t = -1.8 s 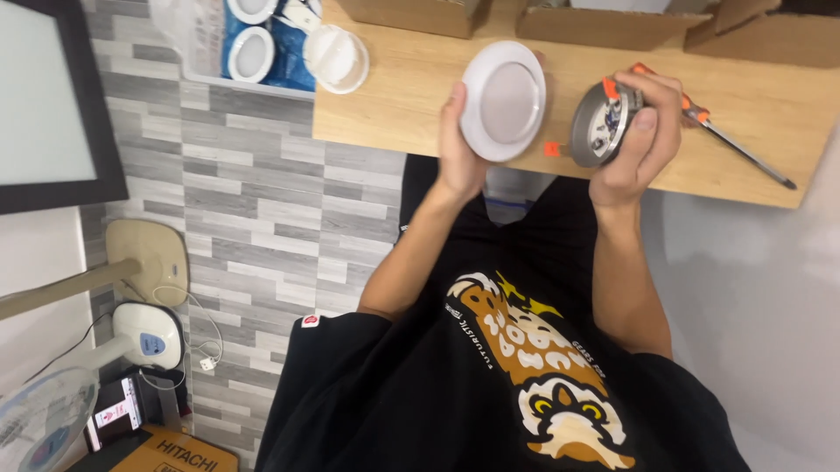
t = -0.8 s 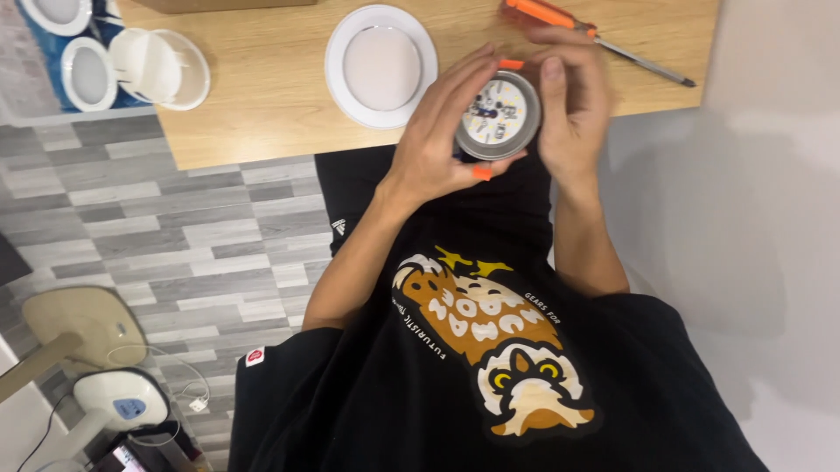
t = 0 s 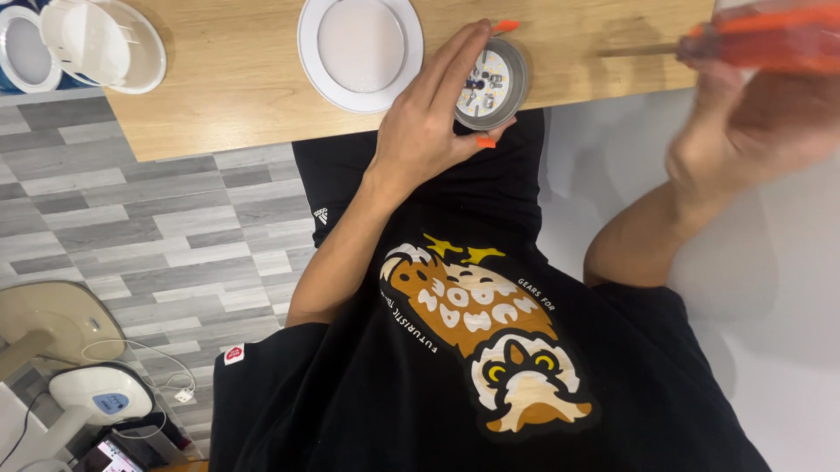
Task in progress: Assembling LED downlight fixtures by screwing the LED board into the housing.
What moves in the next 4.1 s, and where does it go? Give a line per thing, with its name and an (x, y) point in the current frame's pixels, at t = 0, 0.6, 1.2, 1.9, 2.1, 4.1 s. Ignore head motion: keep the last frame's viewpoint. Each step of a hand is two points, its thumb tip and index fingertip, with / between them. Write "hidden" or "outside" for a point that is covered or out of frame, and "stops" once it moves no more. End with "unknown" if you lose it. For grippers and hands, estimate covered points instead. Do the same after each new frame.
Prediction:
grey metal downlight housing with LED board and orange clips: (488, 84) (487, 82) (484, 87) (479, 102) (478, 98) (477, 94)
orange-handled screwdriver: (702, 47) (658, 84) (609, 122) (591, 124) (596, 107) (532, 102)
left hand: (516, 116)/(484, 35) (509, 107)/(480, 34) (508, 112)/(476, 47) (484, 114)/(463, 86) (487, 116)/(462, 71) (485, 100)/(471, 56)
right hand: (719, 34)/(720, 32) (725, 92)/(812, 71) (657, 138)/(636, 119) (596, 178)/(700, 181) (588, 117)/(746, 132) (493, 111)/(525, 94)

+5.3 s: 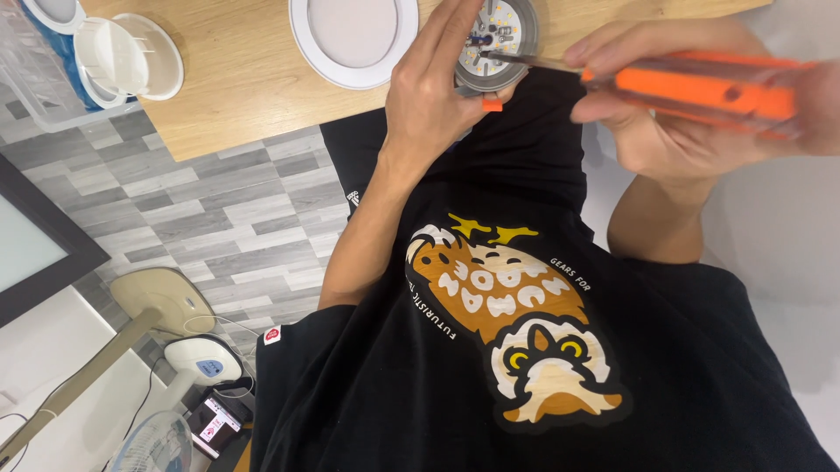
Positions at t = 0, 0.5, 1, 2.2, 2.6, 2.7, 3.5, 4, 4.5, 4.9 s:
grey metal downlight housing with LED board and orange clips: (495, 45) (491, 43) (488, 43) (489, 46) (488, 47) (489, 46) (488, 132) (485, 125) (485, 114) (483, 124)
orange-handled screwdriver: (597, 76) (540, 88) (590, 54) (668, 25) (670, 22) (680, 27) (642, 102) (591, 121) (596, 107) (588, 118)
left hand: (510, 59)/outside (521, 86)/outside (522, 63)/outside (508, 65)/outside (514, 65)/(476, 0) (512, 66)/(476, 0) (506, 182)/(506, 79) (456, 135)/(463, 88) (462, 146)/(426, 119) (460, 152)/(426, 125)
right hand: (567, 95)/(628, 83) (488, 118)/(515, 85) (584, 99)/(565, 37) (660, 6)/(682, 30) (668, 2)/(688, 24) (693, 16)/(698, 21) (575, 112)/(616, 39) (513, 156)/(541, 92) (513, 133)/(561, 94) (510, 143)/(555, 97)

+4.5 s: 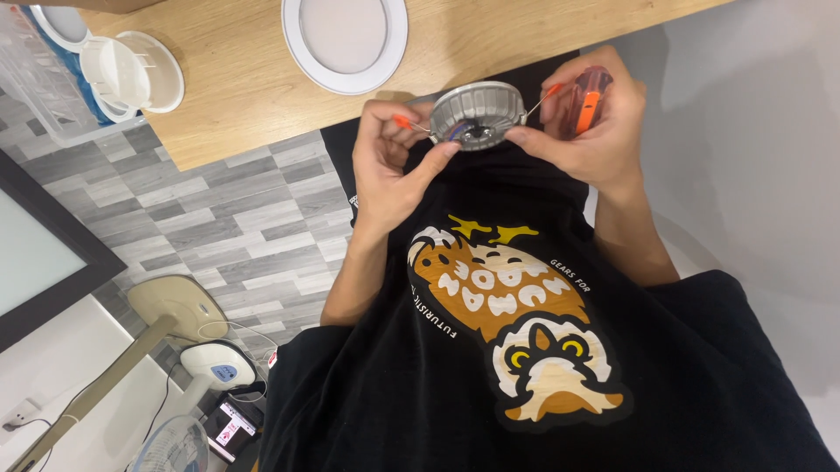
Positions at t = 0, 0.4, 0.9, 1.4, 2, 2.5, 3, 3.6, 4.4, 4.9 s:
grey metal downlight housing with LED board and orange clips: (476, 117) (475, 126) (462, 119) (422, 132) (374, 94) (382, 59) (378, 65) (367, 75) (336, 83) (349, 102)
orange-handled screwdriver: (587, 105) (578, 117) (573, 112) (595, 154) (650, 119) (515, 175) (509, 170) (487, 175) (474, 178) (474, 184)
left hand: (454, 149)/(418, 123) (452, 154)/(418, 130) (447, 145)/(399, 136) (413, 153)/(379, 121) (374, 117)/(323, 74) (389, 81)/(327, 51) (390, 95)/(320, 68) (372, 100)/(326, 87) (319, 115)/(280, 94) (344, 132)/(299, 113)
right hand: (506, 134)/(552, 93) (503, 144)/(545, 97) (493, 131)/(548, 110) (560, 167)/(548, 136) (637, 170)/(664, 99) (499, 181)/(498, 131) (493, 173)/(485, 134) (482, 198)/(463, 140) (473, 190)/(450, 151) (473, 192)/(452, 157)

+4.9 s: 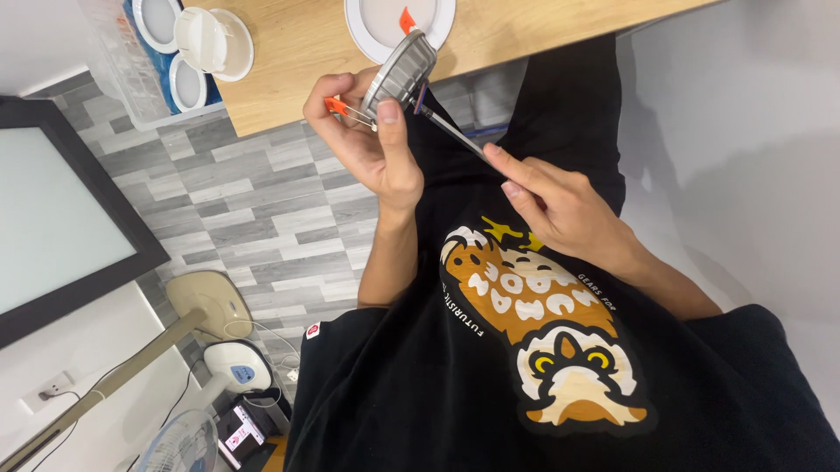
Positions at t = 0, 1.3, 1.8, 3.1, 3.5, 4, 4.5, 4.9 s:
grey metal downlight housing with LED board and orange clips: (399, 76) (296, 139) (336, 145) (481, 164) (479, 125) (455, 124) (453, 104) (432, 34)
orange-handled screwdriver: (512, 177) (486, 287) (508, 296) (593, 134) (594, 103) (572, 83) (554, 77) (553, 33)
left hand: (390, 104)/(351, 85) (250, 158)/(238, 135) (282, 162)/(287, 135) (465, 196)/(418, 154) (463, 159)/(413, 153) (436, 159)/(381, 132) (437, 137)/(374, 113) (413, 47)/outside
right hand: (510, 187)/(492, 148) (483, 310)/(487, 304) (514, 321)/(511, 312) (502, 162)/(564, 114) (493, 121)/(573, 84) (485, 102)/(552, 68) (481, 77)/(545, 44) (488, 76)/outside

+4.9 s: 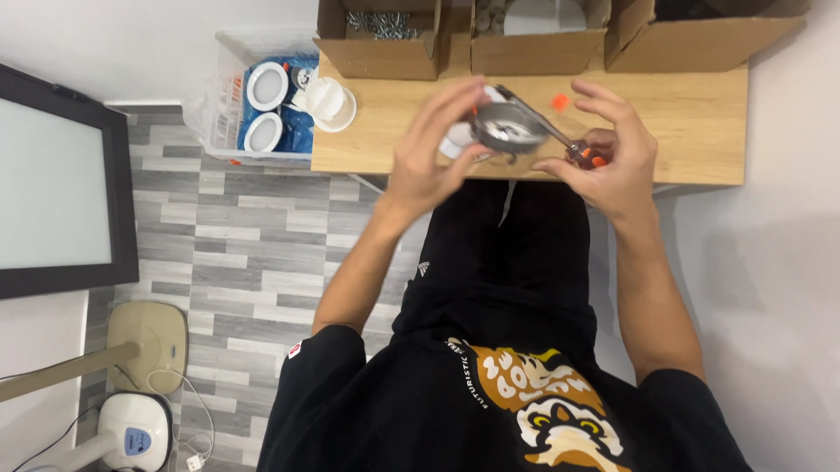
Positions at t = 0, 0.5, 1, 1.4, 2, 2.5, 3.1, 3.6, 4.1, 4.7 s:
white plastic trim ring: (462, 128) (462, 128) (462, 128) (470, 119) (506, 137) (561, 159) (566, 168) (555, 165) (522, 166) (521, 166)
frosted white diffuser disc: (463, 128) (463, 128) (463, 128) (469, 120) (502, 143) (521, 165) (541, 23) stops
orange-handled screwdriver: (577, 151) (596, 120) (596, 114) (592, 109) (596, 102) stops
right hand: (531, 168)/(577, 104) (581, 112)/(595, 109) (579, 105)/(595, 105) (572, 101)/(594, 103) (568, 118)/(567, 107) (588, 153)/(552, 148) (602, 151)/(555, 164) (598, 152)/(565, 153) (554, 170)/(555, 151) (562, 157)/(562, 146)

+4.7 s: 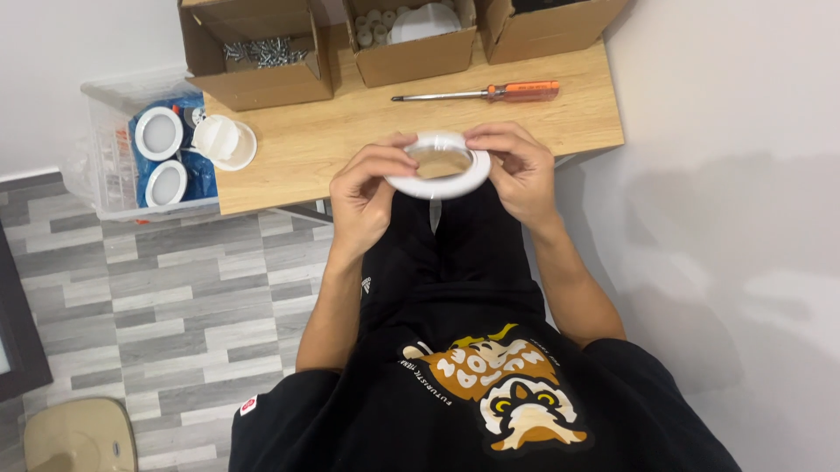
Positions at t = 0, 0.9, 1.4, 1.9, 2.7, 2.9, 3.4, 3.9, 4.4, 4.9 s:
white plastic trim ring: (437, 165) outside hidden hidden hidden hidden hidden hidden hidden hidden
white downlight with dark grey back: (165, 185) (165, 185) (165, 185) (165, 185) (165, 185) (165, 185) (165, 185) (151, 176) (151, 157) (73, 179)
left hand: (404, 163)/(415, 169) (401, 129)/(399, 117) (413, 138)/(408, 132) (414, 137)/(407, 131) (413, 140)/(406, 123) (411, 140)/(402, 121) (185, 174)/(183, 172) (184, 183)/(168, 173) (148, 175)/(151, 176) (37, 204)/(63, 215)
right hand: (472, 149)/(469, 139) outside unknown

